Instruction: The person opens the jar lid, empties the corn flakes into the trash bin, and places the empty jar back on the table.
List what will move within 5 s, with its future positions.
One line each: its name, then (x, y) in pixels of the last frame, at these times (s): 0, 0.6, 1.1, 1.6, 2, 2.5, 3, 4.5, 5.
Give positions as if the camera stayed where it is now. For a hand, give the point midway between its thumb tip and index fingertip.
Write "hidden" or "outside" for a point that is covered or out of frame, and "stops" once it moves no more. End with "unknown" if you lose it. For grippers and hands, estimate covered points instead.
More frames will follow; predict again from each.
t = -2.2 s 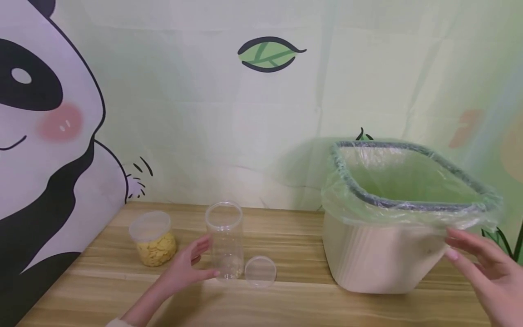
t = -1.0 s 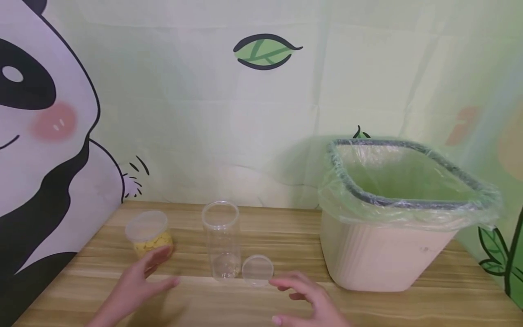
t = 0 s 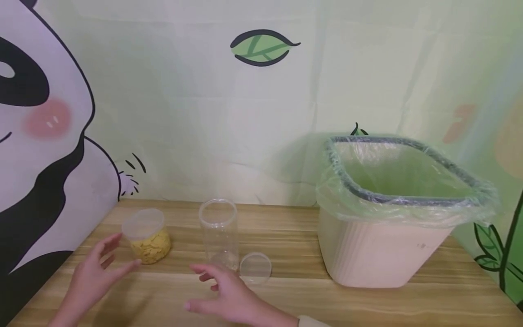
clear plastic jar of corn flakes: (149, 242) (149, 242) (149, 242) (149, 242) (149, 243) (149, 245) (149, 251) (159, 277) (160, 290)
wide translucent screw lid: (143, 223) (143, 223) (143, 223) (143, 221) (142, 221) (143, 224) (140, 231) (157, 250) (164, 260)
left hand: (139, 241) (134, 229) (141, 218) (146, 215) (148, 216) (149, 219) (148, 225) (158, 241) (163, 271)
right hand: (191, 275) (170, 264) (161, 247) (167, 239) (165, 240) (159, 239) (161, 244) (168, 251) (174, 260)

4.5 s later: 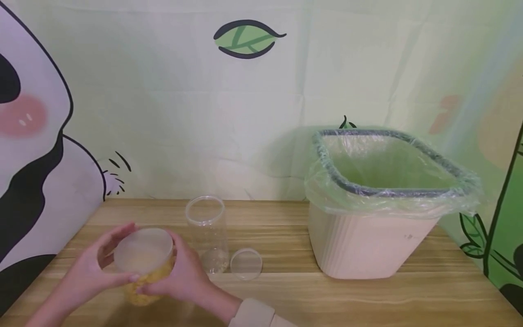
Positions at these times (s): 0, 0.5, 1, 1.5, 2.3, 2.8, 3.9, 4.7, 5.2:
clear plastic jar of corn flakes: (145, 279) (146, 292) (154, 290) (162, 280) (175, 280) (177, 288) (191, 276) stops
wide translucent screw lid: (143, 251) (150, 262) (163, 262) (180, 263) (197, 268) (200, 277) (217, 263) stops
left hand: (144, 242) (151, 272) (162, 276) (174, 271) (182, 274) (190, 279) (195, 268) (199, 270) (200, 269)
right hand: (155, 252) (161, 261) (175, 259) (190, 254) (196, 258) (196, 267) (215, 254) (219, 253) (222, 248)

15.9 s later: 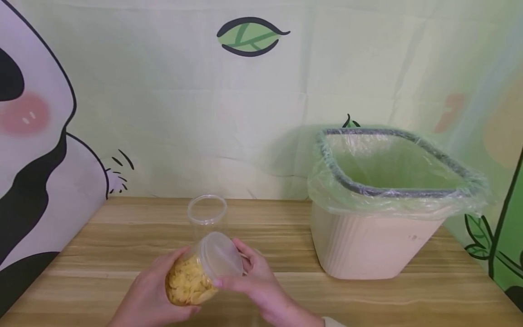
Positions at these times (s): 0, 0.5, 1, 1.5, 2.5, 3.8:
clear plastic jar of corn flakes: (194, 275) (193, 276) (195, 274) (195, 274) (187, 273) (175, 273)
wide translucent screw lid: (221, 258) (221, 259) (222, 257) (224, 256) (233, 256) (239, 282)
left hand: (201, 269) (201, 270) (202, 268) (201, 270) (191, 268) (179, 268)
right hand: (225, 249) (227, 249) (223, 248) (226, 246) (235, 246) (239, 270)

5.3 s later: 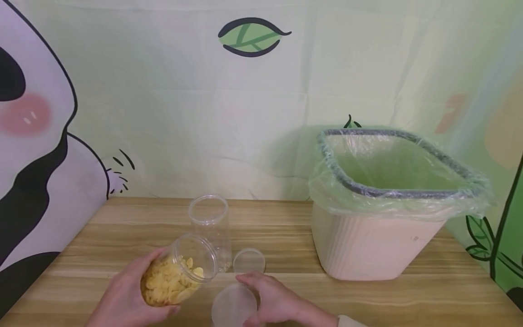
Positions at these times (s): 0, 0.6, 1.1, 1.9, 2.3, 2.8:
clear plastic jar of corn flakes: (177, 273) (179, 271) (185, 267) (203, 261) (214, 254) (237, 245)
left hand: (181, 268) (182, 266) (188, 263) (202, 257) (211, 252) (230, 242)
right hand: (239, 289) (246, 283) (259, 274) (290, 266) (310, 261) (345, 251)

